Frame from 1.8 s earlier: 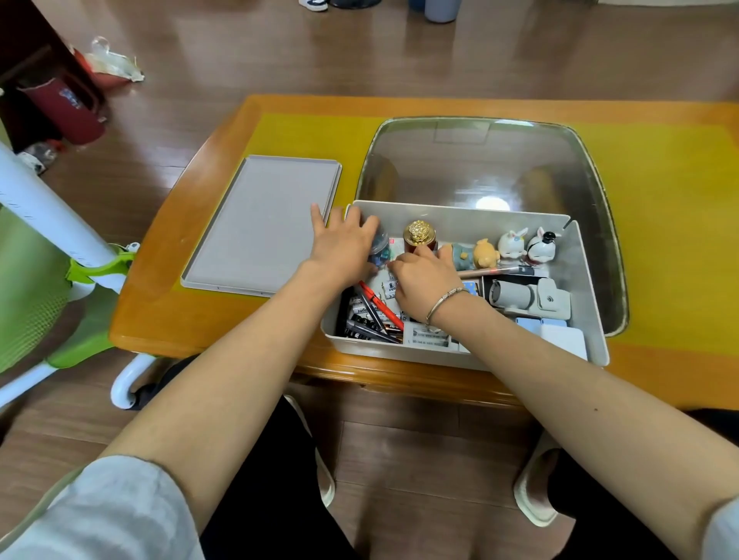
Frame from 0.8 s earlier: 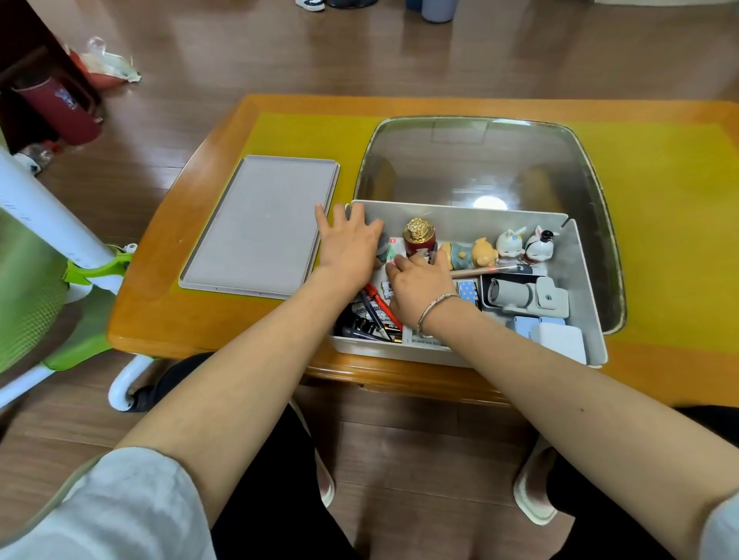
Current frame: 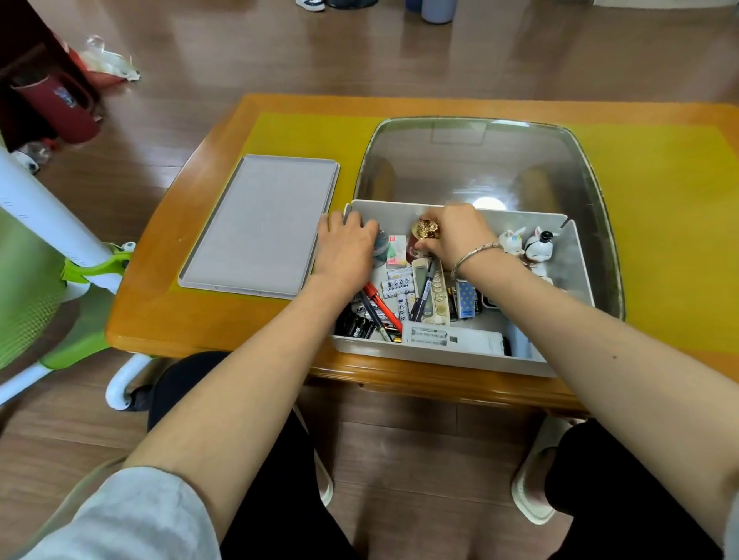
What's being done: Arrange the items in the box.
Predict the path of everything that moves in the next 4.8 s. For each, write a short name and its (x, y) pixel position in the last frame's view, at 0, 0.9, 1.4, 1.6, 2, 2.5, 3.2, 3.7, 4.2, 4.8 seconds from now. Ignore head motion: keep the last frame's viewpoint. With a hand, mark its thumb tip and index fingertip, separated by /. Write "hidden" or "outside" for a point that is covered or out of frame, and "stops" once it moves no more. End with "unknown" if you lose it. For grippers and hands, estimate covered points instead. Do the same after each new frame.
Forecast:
red jar with gold lid: (423, 236) (442, 248) stops
clear round container of clips: (380, 244) hidden hidden hidden (386, 239) (397, 254) stops
cream remote control: (433, 292) (433, 292) (433, 292) (426, 285) (412, 298) (422, 302) (422, 278) (412, 256) (404, 244) (477, 280)
gray and black pen: (423, 292) (423, 292) (404, 281) (409, 280) (409, 313) stops
pink-handled brush: (491, 270) (491, 270) (491, 270) (491, 270) (491, 270) (471, 272) (465, 276) (451, 276) (452, 267) (476, 337)
left hand: (371, 249)/(370, 224) (394, 255)/(393, 240) (392, 250)/(398, 241) (392, 249)/(398, 241) (371, 235)/(383, 223) (418, 288)/(415, 268) (405, 288)/(402, 253) (394, 266)/(385, 229) (387, 262)/(376, 224) (448, 281)/(452, 245)
right hand: (414, 245)/(423, 220) (422, 261)/(449, 276) (414, 306)/(412, 304) (407, 297)/(423, 262) (403, 313)/(400, 280) (517, 260)/(514, 256) (508, 312)/(505, 286) (478, 268)/(473, 267) (472, 260)/(474, 257) (471, 289)/(458, 247)

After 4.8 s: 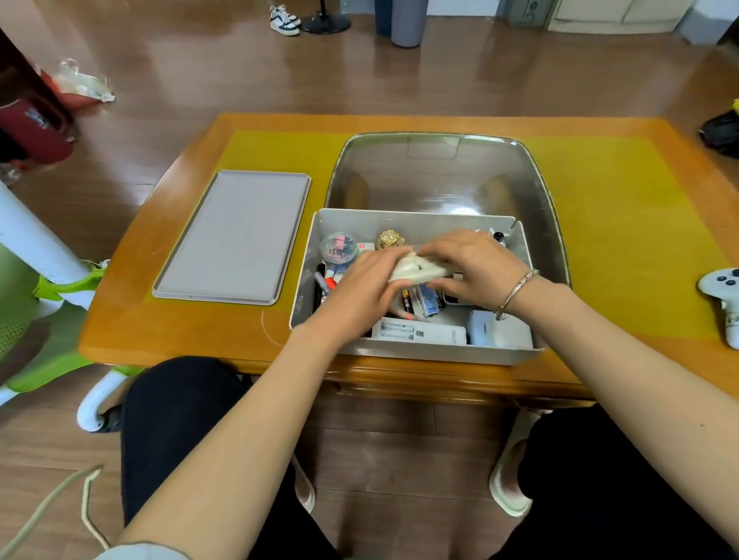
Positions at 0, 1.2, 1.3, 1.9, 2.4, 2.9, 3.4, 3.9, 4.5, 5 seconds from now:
gray storage box: (416, 286) (416, 286) (416, 286) (416, 286) (416, 286) (420, 287) (436, 285) (449, 282) (461, 282) (460, 281)
cream remote control: (418, 269) (472, 272) stops
white remote control: (419, 333) (420, 304) (426, 266) (470, 254) (458, 252) (494, 245) stops
slim black and silver remote: hidden (437, 336) (437, 336) (437, 336) (437, 336) (429, 336) (470, 254) (534, 227) (534, 220) (534, 220)
red pen: (361, 308) (361, 308) (361, 308) (361, 308) (361, 308) (361, 308) (361, 308) (361, 308) (394, 306) (400, 304)
gray and black pen: (359, 299) (359, 299) (359, 299) (359, 299) (359, 299) (359, 299) (359, 299) (359, 299) (395, 301) (413, 302)
left hand: (407, 278)/(410, 246) (398, 294)/(402, 285) (401, 257)/(405, 255) (426, 249)/(432, 245) (362, 241)/(354, 205) (313, 276)/(298, 240) (329, 285)/(310, 245) (357, 298)/(325, 249) (361, 268)/(341, 237) (359, 272)/(345, 242)
right hand: (430, 285)/(417, 248) (505, 261)/(496, 255) (512, 241)/(501, 223) (481, 267)/(478, 237) (456, 277)/(452, 252) (439, 335)/(444, 335) (476, 244)/(478, 244) (515, 229)/(533, 209) (414, 323)/(420, 314) (422, 318)/(423, 295)

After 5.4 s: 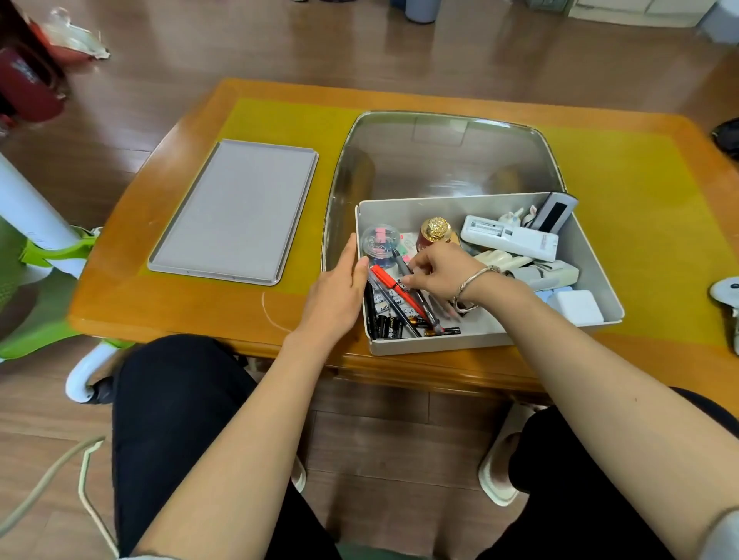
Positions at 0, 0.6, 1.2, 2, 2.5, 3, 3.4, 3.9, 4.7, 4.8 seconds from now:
red pen: (398, 290) (408, 300) (403, 296) (539, 272) (492, 288) (518, 243) (581, 246) (590, 269) stops
gray and black pen: (413, 282) (399, 305) (399, 298) hidden hidden hidden hidden hidden hidden hidden
pink-handled brush: (433, 303) (422, 294) (412, 286) hidden hidden hidden hidden hidden hidden hidden
right hand: (399, 280)/(425, 283) (385, 280)/(410, 277) (402, 300)/(427, 302) (552, 260)/(594, 232) (498, 279)/(518, 282) (512, 259)/(512, 259) (569, 244)/(590, 228) (431, 293)/(435, 288) (364, 309)/(382, 305) (363, 309)/(381, 305)

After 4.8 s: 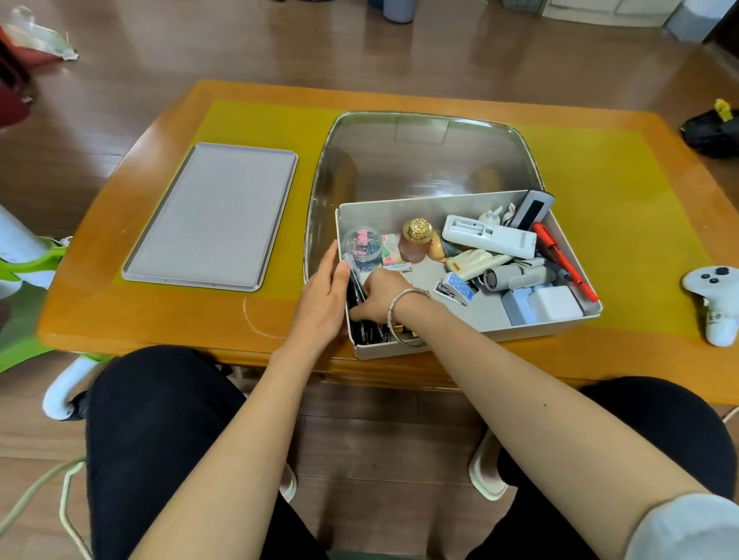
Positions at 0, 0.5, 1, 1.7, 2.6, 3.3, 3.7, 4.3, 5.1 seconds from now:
bunch of black pens: (358, 301) (426, 234) (550, 241) (518, 238) stops
small blue patterned box: (457, 289) (457, 289) (457, 289) (453, 284) (544, 223) stops
pile of batteries: (402, 312) (402, 312) (402, 312) (402, 312) (402, 312) (402, 312) (372, 318) (414, 301) (431, 301)
right hand: (347, 312)/(365, 307) (425, 241)/(423, 245) (552, 254)/(564, 237) (446, 285)/(442, 274) (525, 232)/(544, 208) (400, 296)/(392, 282) (359, 348)/(350, 303) (391, 349)/(383, 333) (522, 248)/(536, 221)

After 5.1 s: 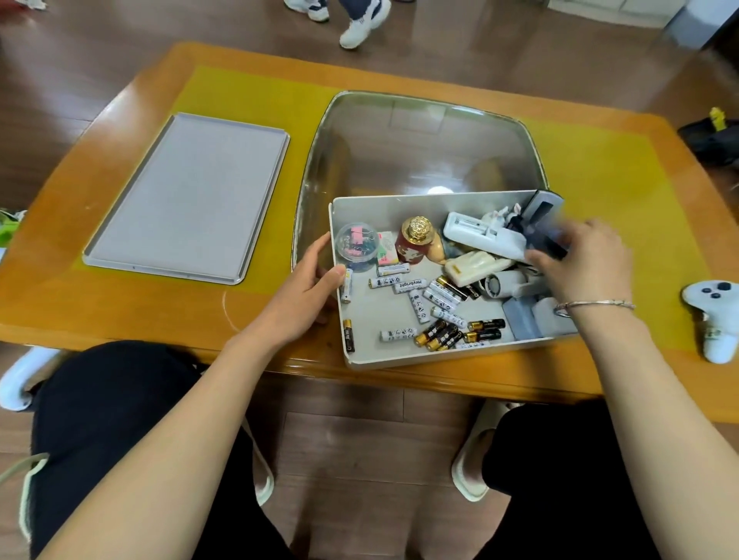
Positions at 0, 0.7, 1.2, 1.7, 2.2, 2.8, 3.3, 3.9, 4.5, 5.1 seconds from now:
gray and black pen: hidden (522, 293) (433, 298) (506, 222) (497, 219) (512, 234) stops
black and gold battery: (349, 336) (349, 336) (349, 336) (349, 336) (349, 336) (353, 323) (412, 275) stops
white battery: (346, 286) (346, 286) (346, 286) (346, 286) (346, 286) (346, 286) (346, 286) (351, 285) (358, 343) (353, 341)
white battery: (397, 335) (397, 335) (397, 335) (397, 335) (397, 335) (397, 335) (397, 335) (397, 335) (387, 336) (376, 338)
right hand: (529, 253)/(545, 224) (395, 287)/(399, 272) (422, 314)/(436, 298) (511, 234)/(512, 226) (498, 229)/(511, 208) (347, 336)/(352, 318) (403, 283)/(411, 271) (342, 296)/(357, 292) (362, 339)/(360, 317) (368, 340)/(349, 322)

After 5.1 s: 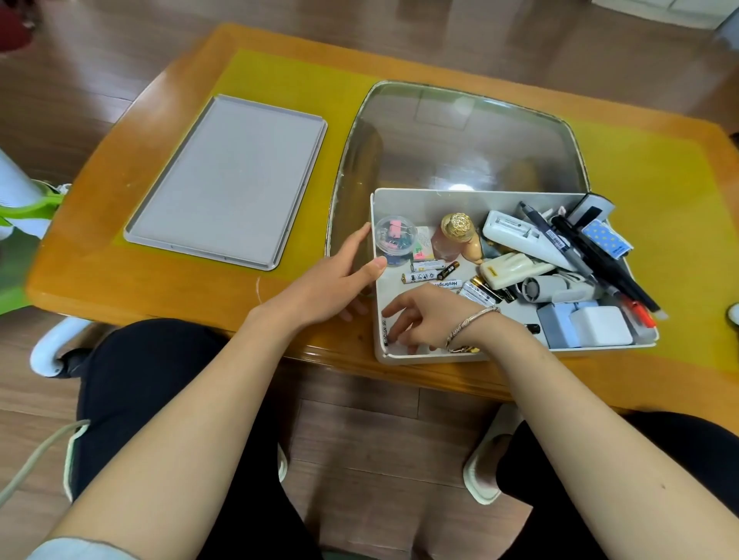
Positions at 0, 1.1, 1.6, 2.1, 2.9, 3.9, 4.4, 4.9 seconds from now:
white battery: (408, 335) (392, 333) stops
white battery: (420, 277) (420, 277) (420, 277) (420, 278) (422, 271) (405, 335) stops
left hand: (388, 257)/(376, 219) (387, 258)/(373, 222) (377, 253)/(377, 254) (379, 249)/(378, 251) (373, 246)/(375, 249) (385, 277)/(372, 269) stops
right hand: (400, 336)/(381, 317) (396, 324)/(393, 312) (400, 334)/(382, 316) (425, 286)/(420, 278) (416, 267)/(418, 258) (404, 336)/(395, 313) (406, 336)/(396, 310) (441, 280)/(431, 268)

